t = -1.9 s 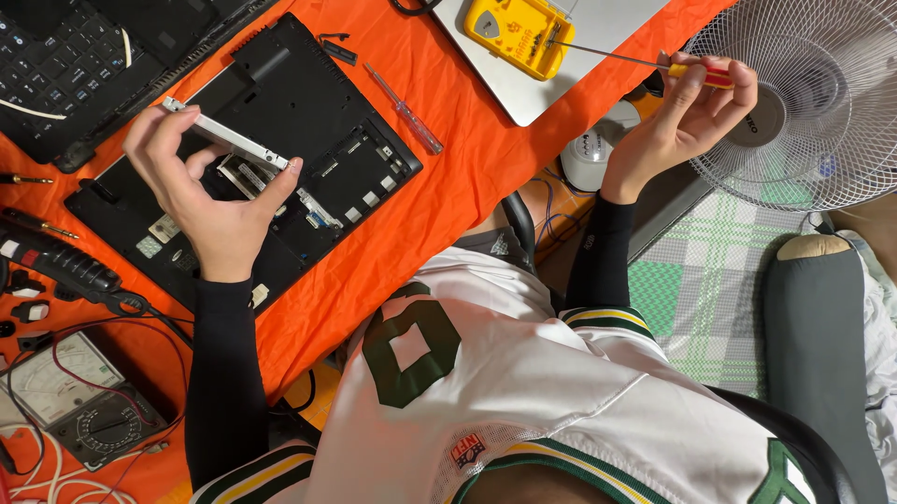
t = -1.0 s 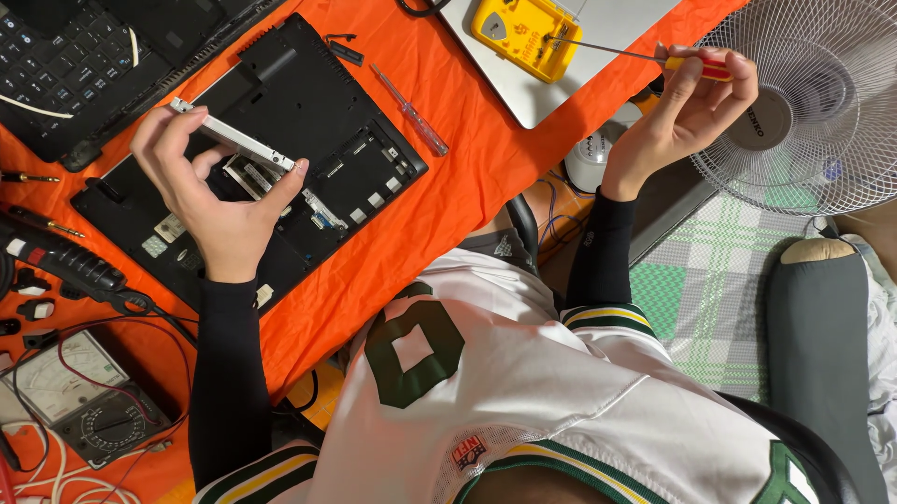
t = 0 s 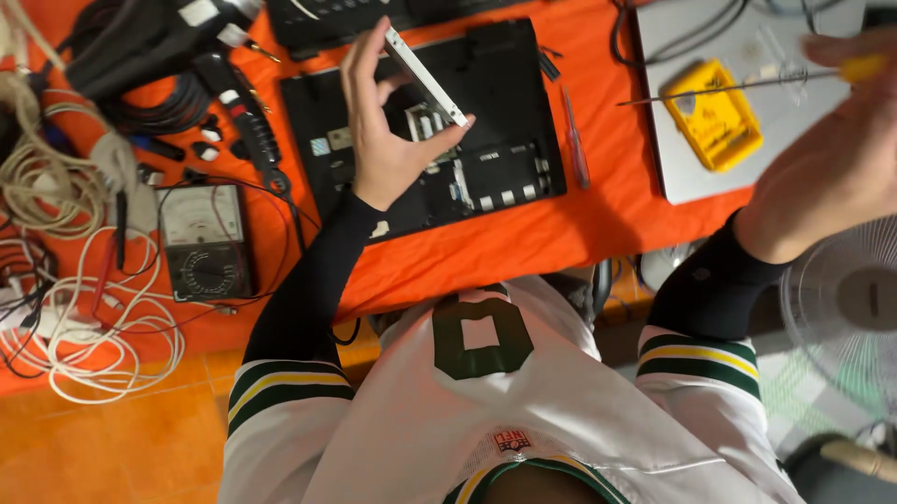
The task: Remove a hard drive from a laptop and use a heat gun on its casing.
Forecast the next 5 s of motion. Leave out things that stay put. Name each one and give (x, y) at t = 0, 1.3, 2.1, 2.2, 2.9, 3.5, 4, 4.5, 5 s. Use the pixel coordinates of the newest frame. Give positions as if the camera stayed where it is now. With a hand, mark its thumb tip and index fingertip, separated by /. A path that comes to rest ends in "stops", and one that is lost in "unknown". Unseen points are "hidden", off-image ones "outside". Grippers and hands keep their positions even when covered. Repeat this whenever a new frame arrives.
silver hard drive in metal caddy: (425, 77) (395, 59) (397, 63) (397, 63) (406, 70) stops
yellow and red screwdriver: (820, 74) outside outside outside outside outside outside outside outside
left hand: (467, 121)/(384, 33) (450, 96)/(346, 23) (452, 99)/(353, 27) (451, 99)/(352, 21) (453, 110)/(366, 26) stops
right hand: (877, 83)/(874, 57) outside outside outside outside outside outside outside outside

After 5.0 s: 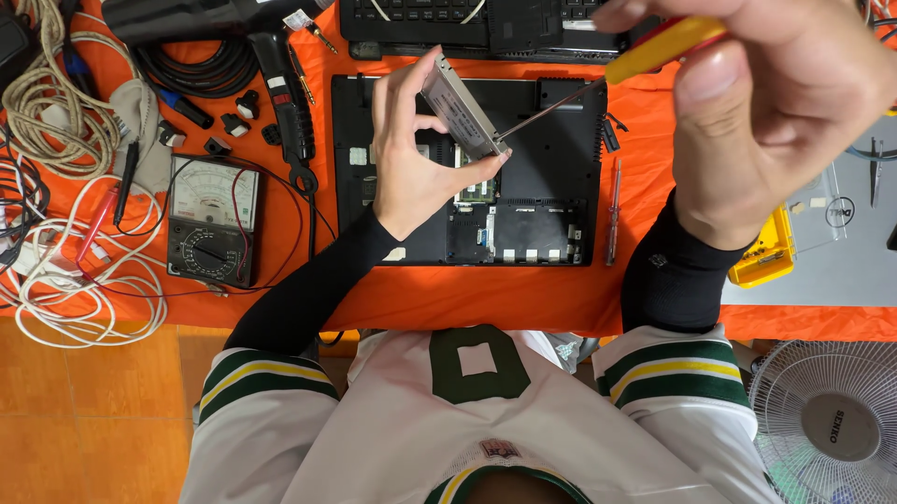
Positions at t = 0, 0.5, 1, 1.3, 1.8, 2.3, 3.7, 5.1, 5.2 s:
yellow and red screwdriver: (608, 76) (552, 102) (548, 115) (548, 105) (559, 135) (584, 126) (567, 136) (562, 152) (559, 150)
left hand: (499, 154)/(439, 53) (499, 151)/(439, 61) (499, 146)/(441, 55) (498, 152)/(442, 62) (495, 146)/(436, 48) (495, 143)/(433, 44) (493, 150)/(457, 81) (489, 155)/(465, 84) (490, 154)/(466, 84)
right hand: (654, 20)/(640, 15) (576, 71)/(584, 53) (579, 101)/(571, 99) (524, 120)/(537, 92) (541, 166)/(538, 119) (555, 191)/(553, 141) (559, 163)/(591, 88) (535, 185)/(568, 102) (530, 185)/(564, 112)

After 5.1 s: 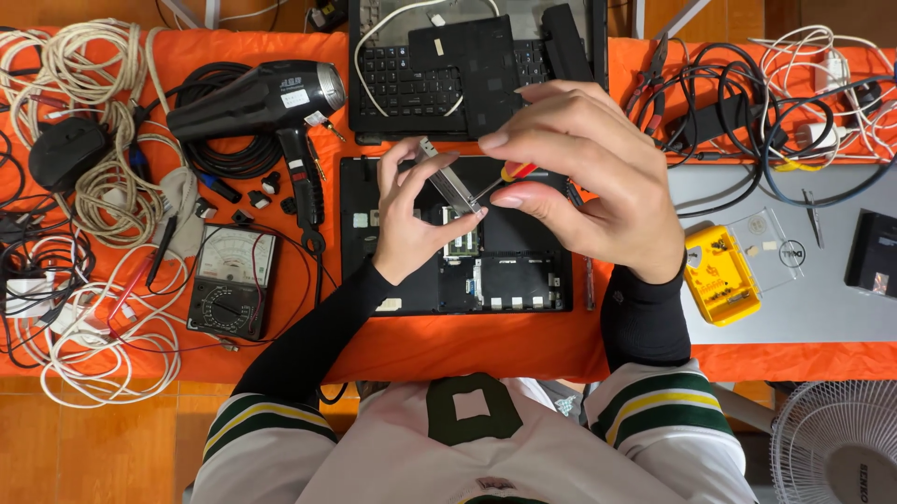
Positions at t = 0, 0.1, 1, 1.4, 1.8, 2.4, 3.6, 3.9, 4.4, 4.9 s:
yellow and red screwdriver: (506, 176) (505, 177) (501, 166) (502, 167) (502, 169) (512, 160) (515, 166) (515, 166) (523, 159) (523, 159)
left hand: (480, 211)/(453, 156) (480, 211)/(454, 156) (481, 213)/(453, 159) (480, 213)/(452, 159) (480, 215)/(451, 155) (478, 213)/(433, 158) (479, 217)/(417, 139) (479, 218)/(422, 143) (479, 219)/(417, 138) (479, 217)/(428, 156)
right hand: (492, 203)/(502, 141) (490, 206)/(501, 148) (498, 178)/(508, 132) (499, 189)/(511, 142) (491, 194)/(501, 126) (500, 171)/(524, 124) (514, 169)/(533, 128) (520, 169)/(529, 131) (522, 169)/(542, 120) (524, 155)/(534, 117)

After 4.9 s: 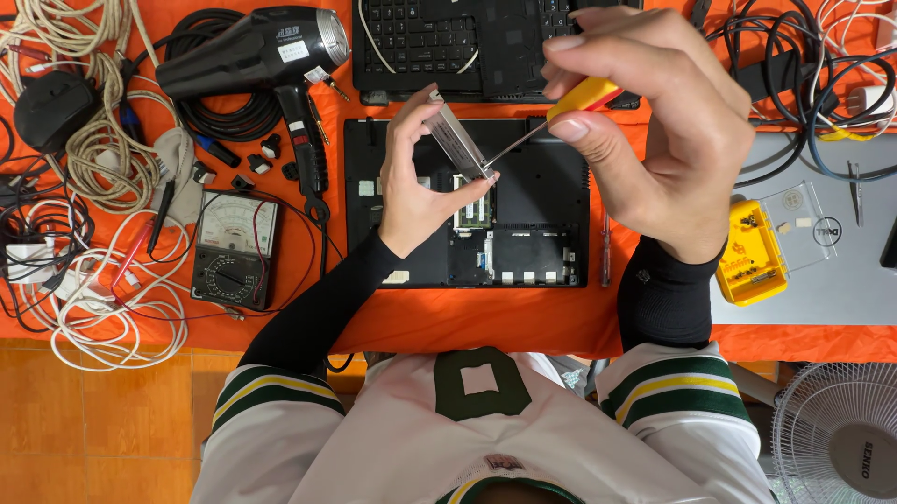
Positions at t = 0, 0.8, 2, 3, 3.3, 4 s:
right hand: (551, 114)/(568, 67) (545, 118)/(575, 59) (546, 143)/(599, 50) (536, 132)/(581, 37) (587, 89)/outside (581, 108)/(607, 8)

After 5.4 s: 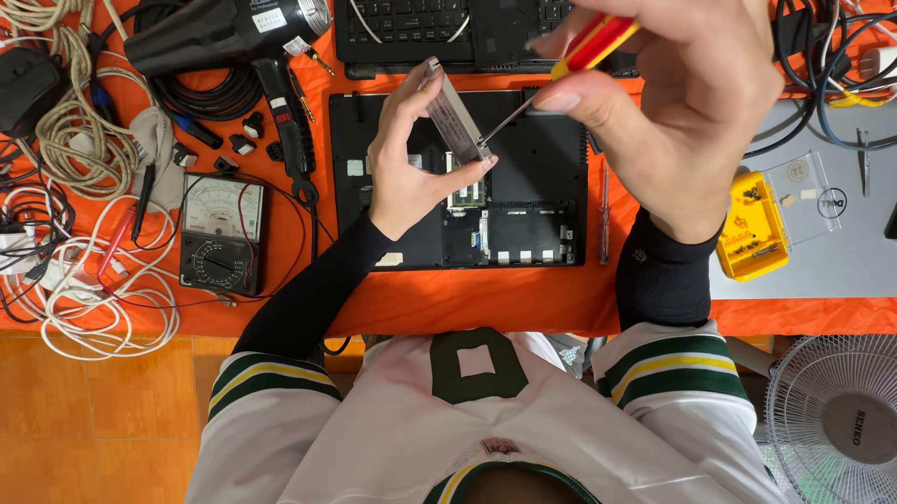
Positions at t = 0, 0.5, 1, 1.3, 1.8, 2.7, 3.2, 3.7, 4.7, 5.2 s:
silver hard drive in metal caddy: (457, 115) (457, 116) (456, 117) (456, 116) (456, 114) (453, 105) (483, 79) (522, 68) (519, 59) (523, 55)
yellow and red screwdriver: (555, 76) (554, 75) (564, 64) (567, 59) (568, 57) (616, 34) (774, 160) (850, 220) outside outside
left hand: (486, 158)/(439, 76) (487, 160)/(440, 79) (486, 161)/(442, 78) (487, 161)/(442, 77) (487, 160)/(439, 76) (485, 155)/(437, 68) (509, 134)/(469, 49) (535, 125)/(516, 27) (533, 118)/(511, 21) (536, 113)/(515, 16)
right hand: (537, 104)/outside (572, 61)/outside (596, 41)/(623, 16) (622, 33)/(631, 10) (603, 22)/(630, 11) outside unknown

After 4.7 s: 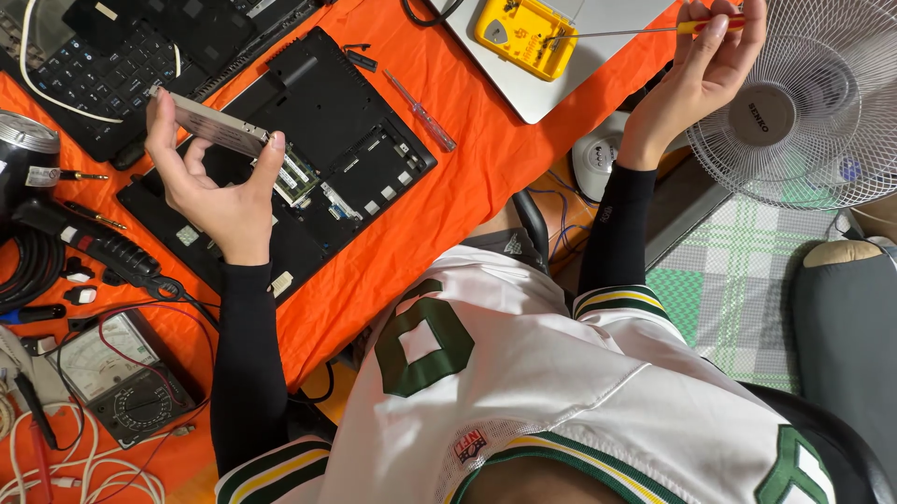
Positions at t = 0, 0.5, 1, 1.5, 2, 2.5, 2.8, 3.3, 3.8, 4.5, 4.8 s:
silver hard drive in metal caddy: (213, 123) (211, 119) (153, 142) (153, 142) (186, 137) (221, 158) (221, 165) (211, 100) (214, 152) (264, 179) (266, 182)
yellow and red screwdriver: (670, 29) (680, 33) (614, 17) (470, 78) (361, 63) (334, 57) stops
left hand: (276, 150)/(173, 105) (274, 145)/(170, 101) (217, 142)/(90, 132) (213, 149)/(78, 118) (207, 154)/(132, 107) (173, 177)/(174, 96) (161, 181)/(191, 93) (216, 159)/(221, 110) (182, 177)/(226, 119) (256, 189)/(279, 156) (270, 190)/(277, 152)
right hand: (720, 27)/outside (731, 34)/(767, 5) (672, 25)/outside (487, 74)/(505, 82) (390, 74)/(397, 38) (267, 194)/(196, 116) (265, 196)/(196, 123) (257, 113)/(241, 94) (255, 160)/(222, 86) (298, 230)/(215, 123) (297, 230)/(213, 122)

